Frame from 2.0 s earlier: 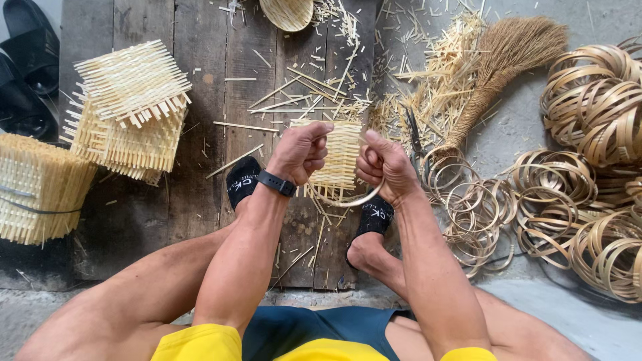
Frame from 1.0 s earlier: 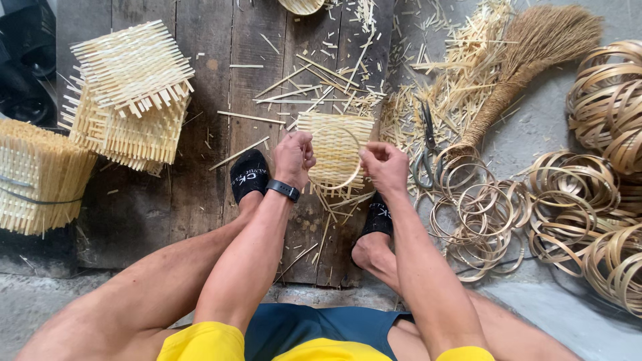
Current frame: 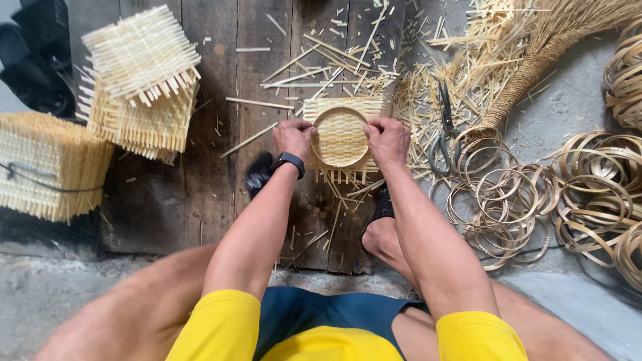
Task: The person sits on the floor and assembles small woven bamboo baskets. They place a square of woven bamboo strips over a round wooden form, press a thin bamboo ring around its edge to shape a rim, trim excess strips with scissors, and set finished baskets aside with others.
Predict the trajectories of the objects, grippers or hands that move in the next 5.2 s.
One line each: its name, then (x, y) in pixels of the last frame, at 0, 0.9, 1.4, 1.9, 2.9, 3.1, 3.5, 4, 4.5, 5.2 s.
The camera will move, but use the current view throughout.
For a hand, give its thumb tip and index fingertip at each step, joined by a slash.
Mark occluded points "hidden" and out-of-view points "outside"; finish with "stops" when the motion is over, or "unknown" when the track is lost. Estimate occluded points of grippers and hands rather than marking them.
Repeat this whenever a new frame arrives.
woven bamboo square: (341, 137) (341, 137) (348, 132) (348, 130) (339, 133) (346, 137) (366, 151) (362, 147) (365, 121) (370, 123)
large metal scissors: (447, 130) (447, 130) (447, 130) (447, 130) (447, 130) (447, 130) (447, 130) (447, 137) (440, 154) (407, 159)
round wooden form with handle: hidden hidden hidden hidden hidden hidden (353, 142) (343, 162) (350, 139) (358, 142)
left hand: (314, 126)/(311, 121) (316, 127)/(315, 123) (351, 110)/(349, 107) (351, 109)/(348, 109) (323, 118)/(322, 118) (347, 129)/(343, 104) (344, 172)/(350, 160) (352, 181)/(336, 145) (356, 152)/(363, 118) (363, 165)/(357, 129)
right hand: (368, 127)/(369, 125) (371, 129)/(373, 124) (340, 168)/(338, 180) (370, 135)/(373, 140) (336, 104)/(345, 107) (444, 77)/(446, 74) (419, 164)/(418, 156) (449, 164)/(466, 153) (426, 185)/(436, 175) (418, 176)/(427, 175)

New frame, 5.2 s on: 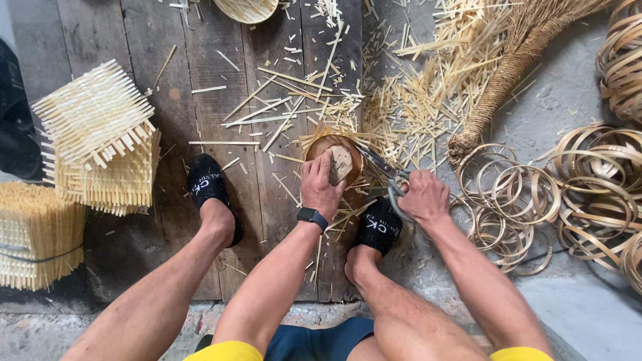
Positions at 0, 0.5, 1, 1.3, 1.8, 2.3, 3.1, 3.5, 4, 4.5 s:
woven bamboo square: (333, 152) (335, 155) (340, 164) (335, 160) (331, 161) hidden hidden hidden hidden hidden
large metal scissors: (387, 172) (394, 162) (384, 156) (384, 157) (388, 159) (381, 154) (381, 157) (381, 154) (380, 155) (394, 147)
left hand: (342, 183)/(329, 148) (337, 184)/(339, 151) (324, 186)/(345, 158) (342, 191)/(341, 153) (344, 179)/(319, 142) (334, 179)/(331, 145) (344, 179)/(319, 145) (340, 179)/(329, 143) (340, 184)/(331, 144) (335, 183)/(332, 147)
right hand: (404, 186)/(414, 183) (403, 167)/(419, 164) (401, 165)/(410, 158) (407, 160)/(416, 160) (400, 166)/(415, 163) (396, 169)/(411, 157) (398, 161)/(411, 161) (402, 159)/(411, 160) (396, 162)/(411, 158) (401, 158)/(420, 159)

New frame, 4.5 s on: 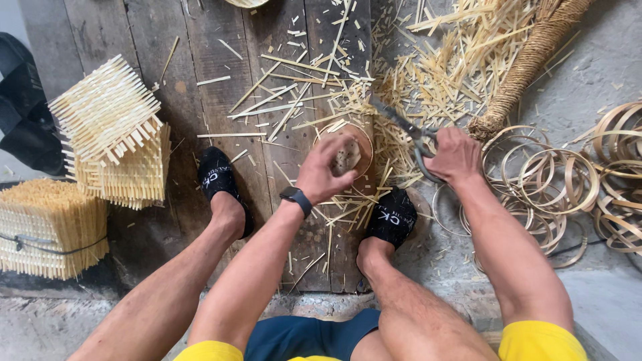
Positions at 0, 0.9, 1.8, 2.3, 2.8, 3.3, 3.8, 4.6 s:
thin bamboo ring: hidden hidden (343, 157) (357, 145) (296, 66) outside stops
woven bamboo square: hidden hidden (340, 163) (355, 149) (296, 66) outside stops
large metal scissors: (411, 131) (426, 110) stops
round wooden form with handle: (343, 151) (354, 173) (354, 166) (365, 156) (395, 156) (355, 156) (335, 148) (335, 146)
woven bamboo square: (105, 108) (105, 108) (105, 108) (105, 108) (105, 108) (105, 108) (97, 100) (126, 130)
left hand: (347, 171)/(343, 133) (339, 140)/(338, 138) (333, 155)/(331, 149) (343, 130)/(350, 130) (262, 62)/(273, 66) (340, 134)/(343, 135) (172, 99)/(120, 72) (167, 148)/(169, 144)
right hand: (419, 143)/(440, 143) (374, 155)/(373, 155) (356, 177)/(374, 146) (359, 157)/(367, 157) (418, 151)/(391, 152) (386, 142)/(362, 144) (353, 157)/(349, 161) (362, 163)/(356, 172)

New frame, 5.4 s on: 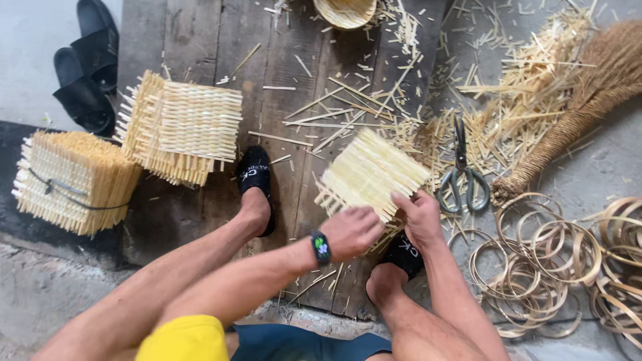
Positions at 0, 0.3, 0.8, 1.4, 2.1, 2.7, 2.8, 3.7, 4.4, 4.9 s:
woven bamboo square: (372, 178) (373, 183) (363, 189) stops
thin bamboo ring: hidden hidden hidden (552, 264) (426, 207) (411, 225) (406, 218) (365, 183) stops
left hand: (372, 235)/(383, 222) (343, 175)/(319, 153) (332, 183)/(323, 179) (314, 176)/(291, 157) (386, 156)/(392, 176) (404, 168)/(378, 181) (397, 164)/(372, 176) (343, 166)/(342, 158) (336, 167)/(332, 161) (340, 170)/(334, 162)
right hand: (399, 192)/(393, 189) (389, 190)/(392, 185) (382, 191)/(386, 184) (523, 257)/(539, 258) (492, 225)/(485, 211) (444, 179)/(463, 208) (442, 175)/(459, 204) (394, 181)/(398, 177) stops

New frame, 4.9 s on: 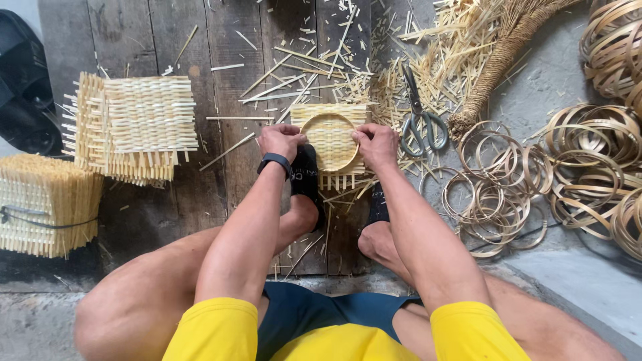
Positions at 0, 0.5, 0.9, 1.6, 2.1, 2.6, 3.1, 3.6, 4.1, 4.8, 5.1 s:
large metal scissors: (417, 111) (417, 111) (417, 111) (417, 111) (417, 111) (417, 111) (417, 111) (417, 111) (412, 111) (395, 162) (387, 150)
round wooden form with handle: hidden hidden hidden hidden hidden hidden hidden hidden (323, 152) (335, 135) (339, 137)
woven bamboo square: (330, 143) (330, 143) (339, 140) (339, 139) (337, 143) (333, 142) (325, 145) (340, 139) (327, 143) (340, 121) (344, 125)
thin bamboo ring: (329, 142) (330, 144) (336, 146) (338, 151) (335, 153) (331, 150) (324, 155) (338, 137) hidden hidden hidden
left hand: (304, 136)/(297, 130) (306, 138)/(300, 132) (335, 119)/(335, 110) (336, 120)/(337, 114) (335, 117)/(334, 116) (332, 112)/(315, 104) (308, 130)/(309, 133) (337, 130)/(336, 107) (323, 188)/(327, 175) (344, 148)/(324, 116) (347, 152)/(326, 122)
right hand: (354, 134)/(357, 130) (356, 132)/(361, 128) (330, 166)/(328, 181) (329, 173)/(327, 186) (355, 127)/(359, 137) (336, 105)/(333, 113) (316, 117)/(326, 127) (472, 98)/(480, 96) (408, 144)/(427, 125) (393, 179)/(415, 171) (406, 160)/(410, 161)

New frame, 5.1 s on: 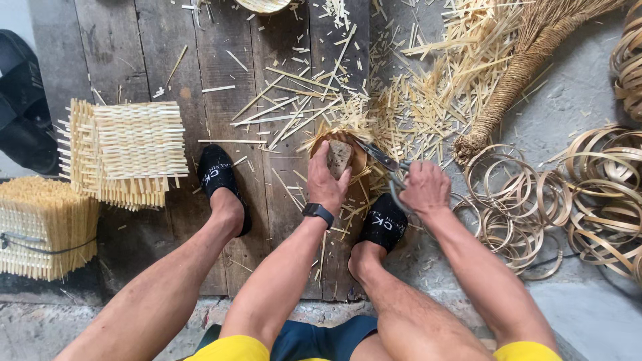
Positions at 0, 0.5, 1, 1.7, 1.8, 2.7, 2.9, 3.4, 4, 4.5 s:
large metal scissors: (391, 166) (396, 159) (382, 152) (381, 150) (381, 150) (385, 150) (377, 148) (373, 148) (380, 151) (433, 126)
woven bamboo square: (339, 149) (338, 156) (331, 151) (325, 149) (326, 149) hidden hidden hidden hidden hidden
left hand: (346, 171)/(324, 141) (331, 177)/(339, 144) (350, 178)/(347, 147) (341, 176)/(341, 145) (343, 171)/(323, 137) (328, 178)/(339, 144) (327, 181)/(344, 149) (340, 175)/(337, 152) (329, 183)/(340, 164) (313, 135)/(314, 136)
right hand: (412, 177)/(416, 178) (412, 168)/(421, 161) (394, 163)/(413, 157) (408, 155)/(412, 155) (402, 155)/(412, 156) (400, 158)/(416, 156) (391, 159)/(406, 153) (397, 161)/(404, 153) (405, 156)/(411, 157) (417, 164)/(442, 148)

